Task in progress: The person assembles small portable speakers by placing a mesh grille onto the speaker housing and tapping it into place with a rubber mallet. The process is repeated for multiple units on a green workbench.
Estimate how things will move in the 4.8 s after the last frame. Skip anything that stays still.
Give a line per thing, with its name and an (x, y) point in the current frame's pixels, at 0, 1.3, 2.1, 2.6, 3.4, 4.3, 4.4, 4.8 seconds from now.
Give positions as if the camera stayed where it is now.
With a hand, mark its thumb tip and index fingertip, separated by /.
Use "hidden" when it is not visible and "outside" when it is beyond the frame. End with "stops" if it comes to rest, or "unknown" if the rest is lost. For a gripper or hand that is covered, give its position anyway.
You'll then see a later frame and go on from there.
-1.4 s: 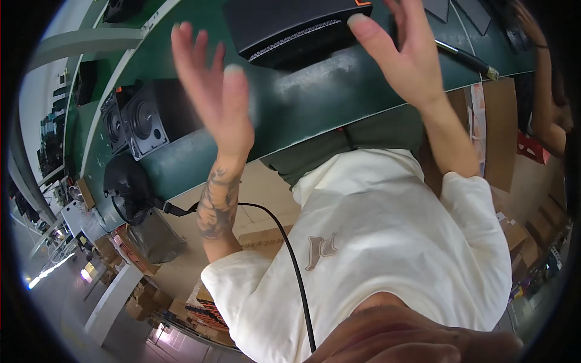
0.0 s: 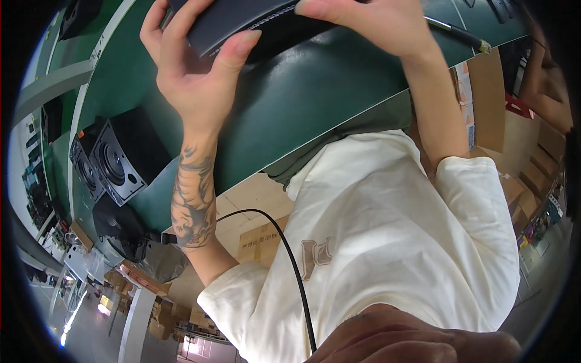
black portable speaker with mesh front: (254, 20) (252, 2) outside outside outside (259, 15) (261, 13) (260, 23)
mallet with yellow and black head: (445, 27) outside outside outside (152, 9) (201, 18) (199, 20) (246, 12)
left hand: (248, 33)/outside (201, 1)/outside (205, 0)/outside (203, 0)/outside (200, 2)/outside (177, 3)/outside stops
right hand: (300, 17)/outside outside outside outside outside outside outside (288, 4)/outside

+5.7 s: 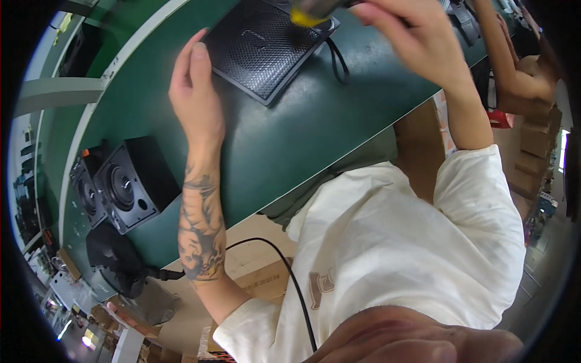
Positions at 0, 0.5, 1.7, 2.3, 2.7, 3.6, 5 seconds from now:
black portable speaker with mesh front: (268, 50) (264, 37) outside outside outside outside hidden
mallet with yellow and black head: (345, 4) (363, 81) (385, 109) (369, 92) (365, 68) stops
black portable speaker housing: hidden outside (93, 40) (97, 33) (258, 91) (256, 90) (269, 100)
black mesh grille: (386, 11) (386, 11) (386, 11) (386, 11) (386, 11) hidden (269, 60)
left hand: (198, 48)/(195, 31) (256, 90)/(242, 43) (91, 18)/(74, 27) (81, 18)/(84, 14) (224, 127)/(180, 55) (217, 87)/(196, 53) (137, 109)/(116, 68)
right hand: (363, 18)/(367, 10) (372, 81)/(373, 65) (398, 93)/(396, 87) (382, 76)/(381, 66) (317, 158)/(297, 71) (282, 6)/(270, 1) (320, 91)/(270, 15)

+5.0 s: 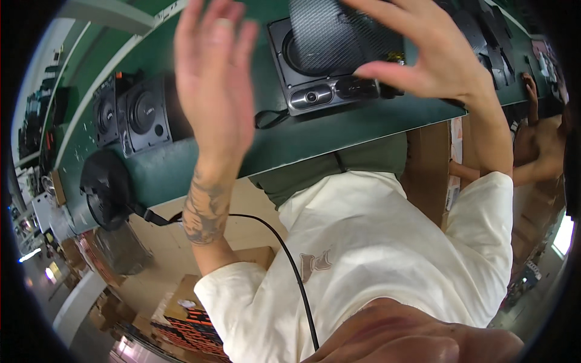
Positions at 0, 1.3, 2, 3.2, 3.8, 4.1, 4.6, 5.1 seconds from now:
black portable speaker housing: (325, 64) (342, 76) (332, 32) (337, 38) (340, 58) (327, 50) (325, 44) (325, 45)
black mesh grille: (334, 34) (346, 57) (316, 35) (329, 44) (325, 63) (309, 47) (315, 44) (321, 47)
left hand: (218, 28)/outside (305, 13)/(317, 18) (252, 21)/(271, 6) (303, 38)/outside (292, 31)/(279, 7) (267, 15)/(272, 11) (290, 32)/(277, 10) (299, 30)/(285, 10)
right hand: (365, 71)/(347, 3) (373, 84)/(336, 37) (352, 41)/outside (356, 34)/outside (353, 32)/(363, 7) (417, 78)/(420, 44) (427, 9)/(419, 0) outside

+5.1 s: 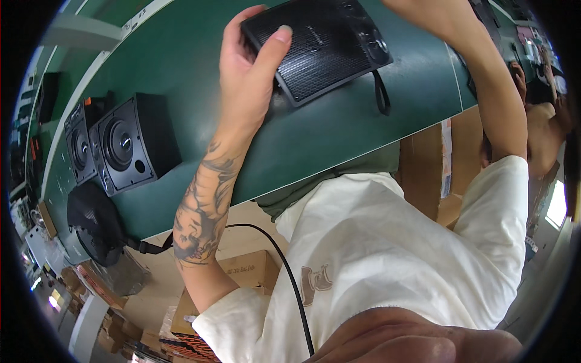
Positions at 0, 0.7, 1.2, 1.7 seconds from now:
mallet with yellow and black head: hidden hidden (285, 58) (321, 64)
black portable speaker housing: (316, 50) (314, 51) (323, 56) (329, 61)
black mesh grille: (309, 50) (310, 49) (323, 55) (322, 58)
left hand: (285, 33)/(265, 9) (276, 25)/(271, 9) (234, 30)/(253, 18) (263, 20)/(272, 4)
right hand: outside outside (341, 25)/(329, 5) (376, 36)/(370, 9)

